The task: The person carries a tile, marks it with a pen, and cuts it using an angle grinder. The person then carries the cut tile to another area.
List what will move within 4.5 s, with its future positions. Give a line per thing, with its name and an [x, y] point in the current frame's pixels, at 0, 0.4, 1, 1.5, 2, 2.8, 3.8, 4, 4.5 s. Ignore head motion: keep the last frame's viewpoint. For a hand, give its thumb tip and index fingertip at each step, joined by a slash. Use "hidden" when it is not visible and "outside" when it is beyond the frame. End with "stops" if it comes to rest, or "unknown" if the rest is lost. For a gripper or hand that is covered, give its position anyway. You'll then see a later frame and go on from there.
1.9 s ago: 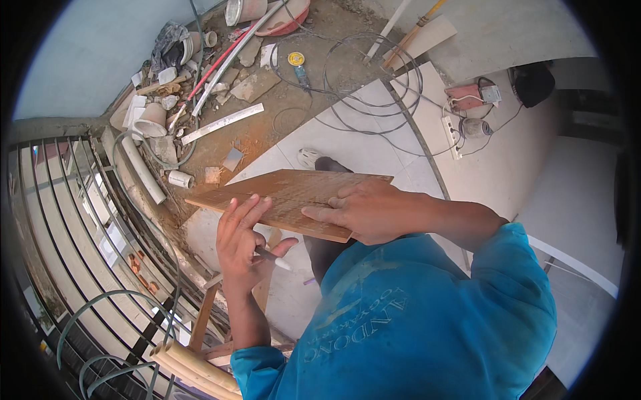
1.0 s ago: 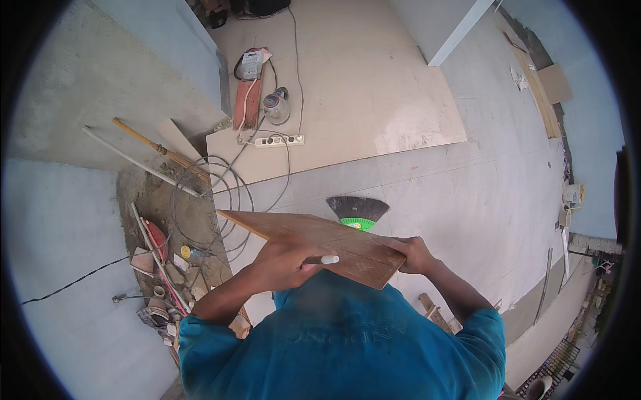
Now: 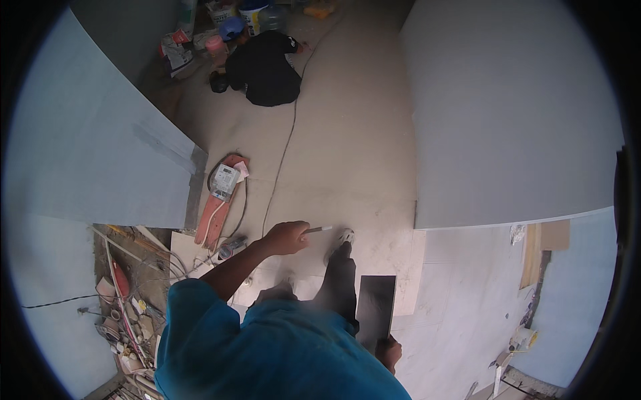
dark rectangular tile with brown back: [376, 310] [413, 207] [426, 100] [412, 49] [401, 14] outside outside outside outside
black pen with white cap: [316, 230] [336, 154] [353, 88] [348, 28] outside outside outside outside outside
left hand: [310, 243]/[300, 234] [338, 193]/[317, 194] [354, 93]/[347, 95] [352, 31]/[347, 31] outside outside outside outside outside
right hand: [379, 336]/[382, 336] [424, 230]/[425, 232] [438, 115]/[441, 118] [423, 55]/[425, 59] [407, 16]/[410, 20] outside outside outside outside

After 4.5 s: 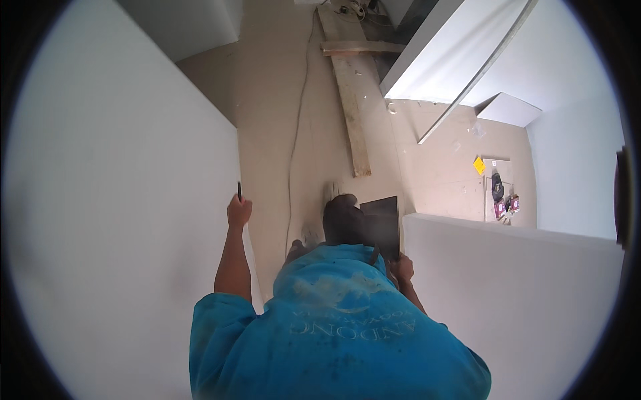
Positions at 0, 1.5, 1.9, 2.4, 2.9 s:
dark rectangular tile with brown back: [382, 227] [341, 49] [356, 29] [373, 15] [377, 11]
black pen with white cap: [239, 189] [260, 2] outside outside outside
left hand: [247, 204]/[244, 204] [262, 5]/[260, 9] outside outside outside
right hand: [389, 259]/[394, 257] [337, 57]/[341, 60] [352, 30]/[356, 36] [364, 9]/[366, 13] [370, 3]/[372, 8]

